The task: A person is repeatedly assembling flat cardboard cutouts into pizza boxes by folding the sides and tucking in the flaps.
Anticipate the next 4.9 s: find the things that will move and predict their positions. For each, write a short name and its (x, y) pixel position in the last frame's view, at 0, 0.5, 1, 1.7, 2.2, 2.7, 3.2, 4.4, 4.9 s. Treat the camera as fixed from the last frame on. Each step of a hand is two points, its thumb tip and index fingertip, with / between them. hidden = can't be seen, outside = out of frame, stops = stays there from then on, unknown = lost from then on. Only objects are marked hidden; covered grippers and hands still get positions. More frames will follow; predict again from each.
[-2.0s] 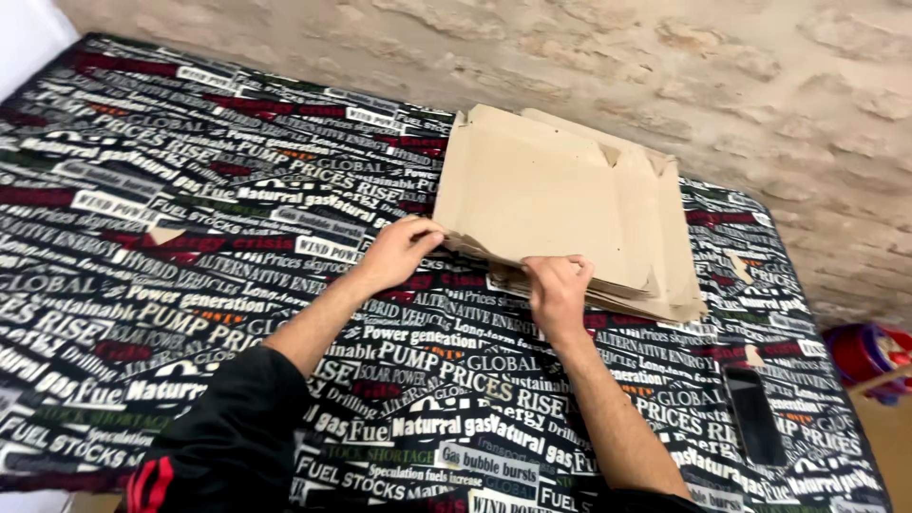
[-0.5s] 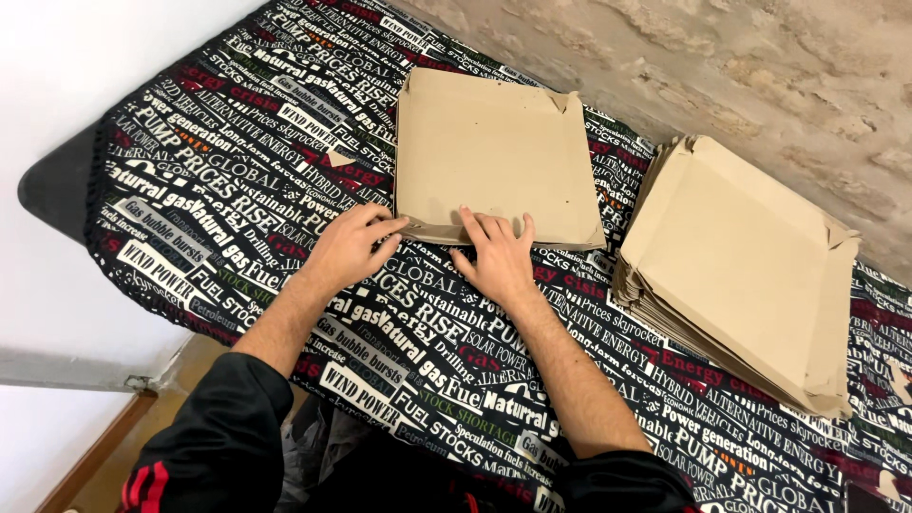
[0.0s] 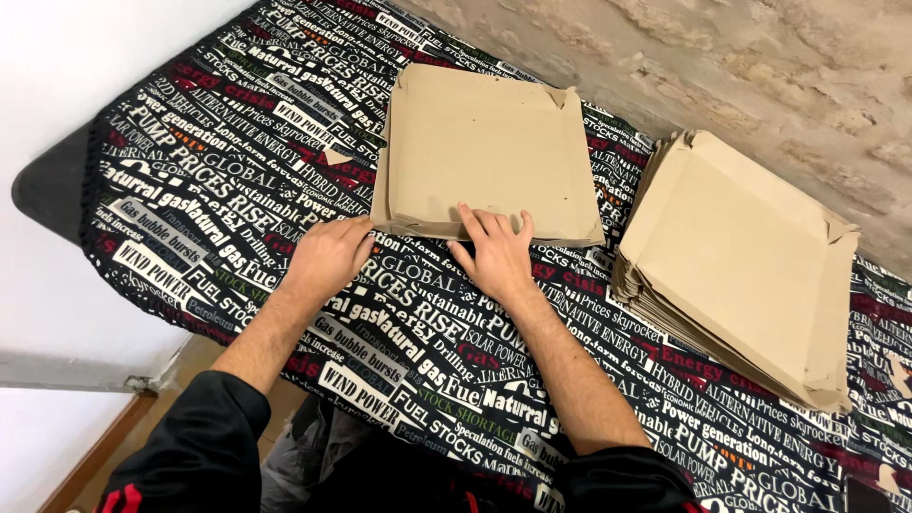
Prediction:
brown cardboard pizza box: (489, 154) (488, 155) (494, 151) (485, 149) (498, 147) (497, 150) (494, 150) (498, 151) (473, 167)
left hand: (375, 240)/(377, 223) (377, 231)/(373, 231) (402, 226)/(398, 227) (447, 239)/(453, 224) (387, 204)/(390, 189) (384, 210)/(382, 189) (380, 206)/(381, 190) (405, 196)/(408, 196) (342, 195)/(348, 160)
right hand: (453, 242)/(460, 206) (453, 232)/(460, 202) (452, 236)/(460, 205) (525, 237)/(522, 221) (499, 252)/(505, 221) (460, 234)/(467, 224) (414, 213)/(423, 208) (444, 230)/(439, 221) (450, 245)/(432, 241)

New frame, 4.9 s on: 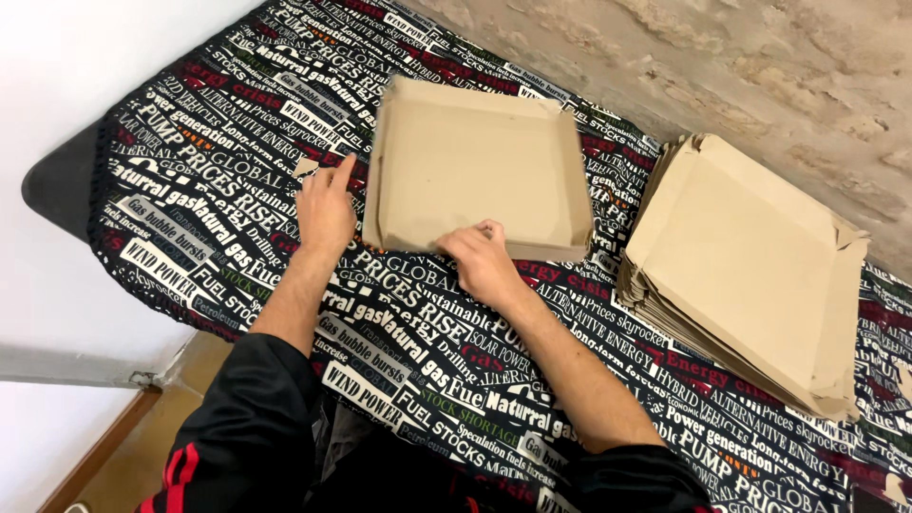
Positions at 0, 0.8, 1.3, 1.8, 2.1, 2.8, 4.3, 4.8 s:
brown cardboard pizza box: (479, 170) (527, 164) (529, 166) (532, 164) (532, 165) (530, 166) (486, 159) (513, 157)
left hand: (347, 197)/(354, 162) (500, 230)/(503, 224) (425, 209)/(413, 187) (441, 219)/(434, 192) (437, 220)/(427, 190) (401, 206)/(409, 193) (432, 217)/(433, 202) (418, 200)/(417, 180)
right hand: (455, 248)/(437, 244) (509, 248)/(512, 226) (501, 252)/(513, 213) (501, 252)/(513, 216) (501, 252)/(513, 216) (508, 241)/(514, 236) (550, 234)/(552, 219) (517, 250)/(517, 245)

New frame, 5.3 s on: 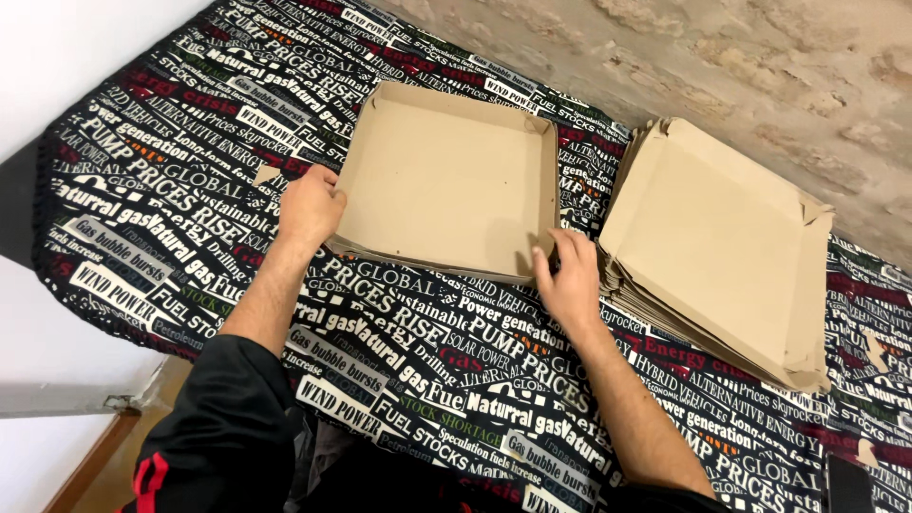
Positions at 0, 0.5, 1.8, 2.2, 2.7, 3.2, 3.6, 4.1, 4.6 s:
brown cardboard pizza box: (447, 181) (453, 171) (458, 215) (458, 194) (457, 173) (455, 171) (453, 162) stops
left hand: (339, 195)/(335, 185) (343, 185)/(346, 177) (340, 196)/(324, 159) (364, 166)/(342, 126) (341, 175)/(352, 129) (348, 214)/(348, 180) (350, 203)/(345, 176) (342, 203)/(339, 181) (376, 246)/(355, 180)
right hand: (533, 250)/(538, 239) (548, 194)/(562, 176) (616, 316)/(619, 237) (620, 274)/(597, 218) (571, 223)/(579, 188) (545, 256)/(564, 224) (535, 250)/(552, 223) (512, 266)/(528, 237) (528, 257)/(538, 231)

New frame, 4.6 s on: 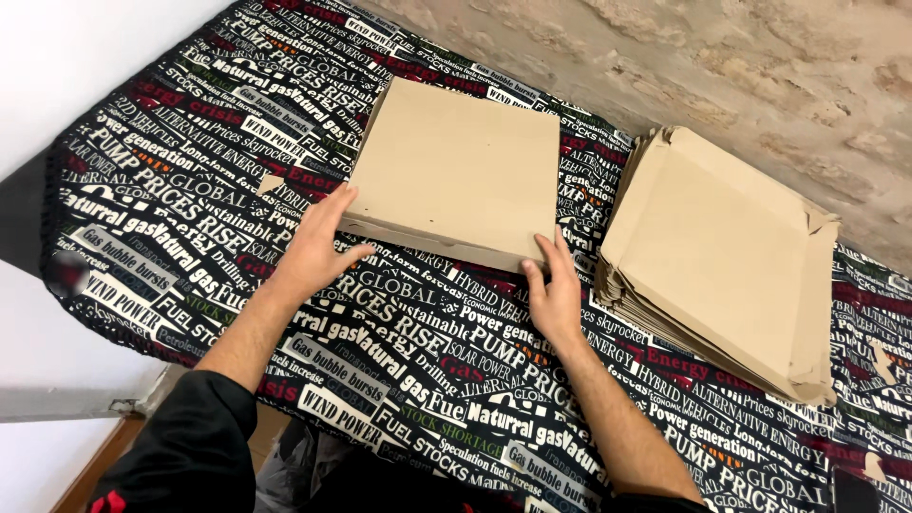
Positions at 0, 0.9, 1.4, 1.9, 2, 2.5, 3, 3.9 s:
brown cardboard pizza box: (456, 167) (322, 33) (292, 59) (282, 31) (278, 27) (274, 38) stops
brown cardboard pizza box: (722, 256) (722, 256) (722, 256) (722, 256) (722, 256) (722, 256) (719, 247) (485, 176)
left hand: (374, 252)/(353, 187) (192, 56)/(205, 68) (283, 105)/(246, 84) (334, 111)/(317, 110) (328, 107)/(312, 106) (357, 139)/(320, 107) (490, 258)/(482, 216) (375, 248)/(384, 239)
right hand: (526, 264)/(536, 238) (503, 271)/(519, 236) (495, 274)/(507, 243) (492, 277)/(501, 249) (490, 277)/(497, 250) (538, 277)/(548, 253) (667, 314)/(670, 301) (466, 255)/(467, 246)

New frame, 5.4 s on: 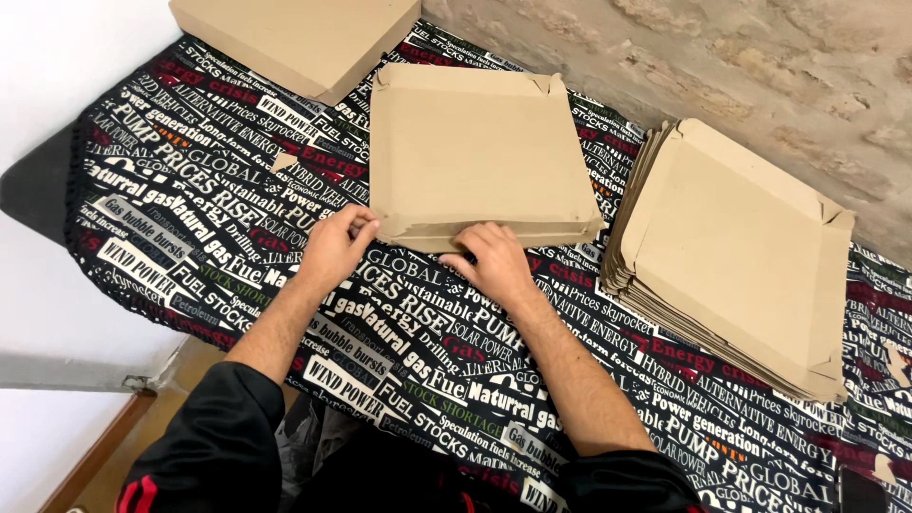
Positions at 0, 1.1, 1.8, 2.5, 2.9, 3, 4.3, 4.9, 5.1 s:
brown cardboard pizza box: (479, 154) (485, 150) (460, 181) (500, 146) (497, 147) (498, 146) (475, 161) (511, 158) (512, 159)
left hand: (377, 226)/(377, 223) (399, 232)/(397, 228) (348, 212)/(363, 183) (407, 201)/(409, 186) (381, 199)/(380, 196) (386, 195)/(385, 191) (349, 184)/(358, 150) (425, 211)/(433, 198) (394, 202)/(389, 185)
right hand: (444, 252)/(457, 241) (452, 236)/(454, 234) (477, 264)/(462, 269) (500, 243)/(505, 214) (504, 233)/(506, 224) (505, 233)/(505, 226) (499, 243)/(483, 239) (491, 247)/(495, 224) (490, 250)/(496, 222)

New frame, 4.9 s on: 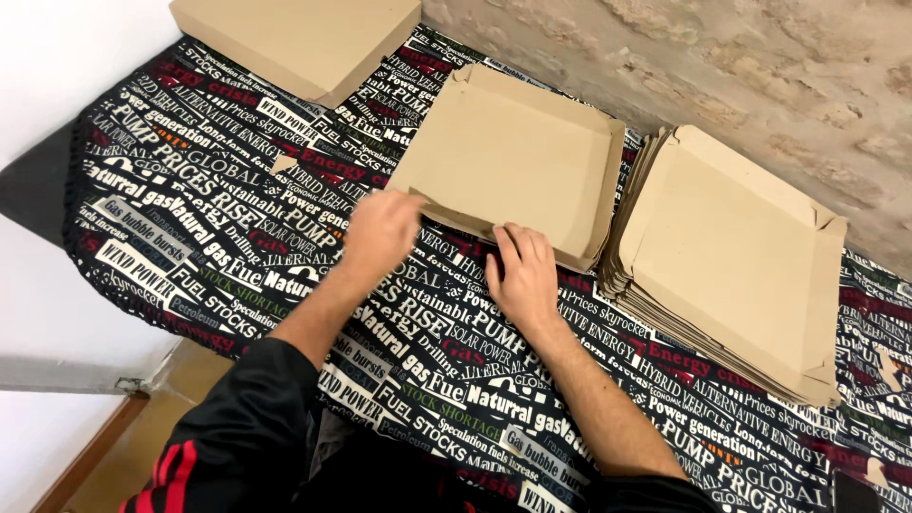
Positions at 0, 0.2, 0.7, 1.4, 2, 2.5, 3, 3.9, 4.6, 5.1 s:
brown cardboard pizza box: (510, 165) (511, 166) (512, 166) (511, 164) (517, 170) (466, 196) (506, 158) (501, 159) (499, 159) (508, 159)
left hand: (424, 218)/(432, 205) (393, 208)/(388, 191) (403, 217)/(395, 178) (380, 213)/(388, 181) (410, 210)/(410, 203) (350, 189)/(349, 162) (449, 240)/(462, 220) (388, 200)/(377, 194) (378, 201)/(379, 195) (410, 202)/(407, 200)
right hand: (490, 254)/(494, 231) (489, 257)/(495, 230) (488, 259)/(493, 242) (500, 245)/(502, 241) (507, 244)/(510, 244) (491, 275)/(490, 276) (501, 260)/(505, 238) (481, 254)/(492, 228) (484, 246)/(489, 231) (493, 233)/(493, 231)

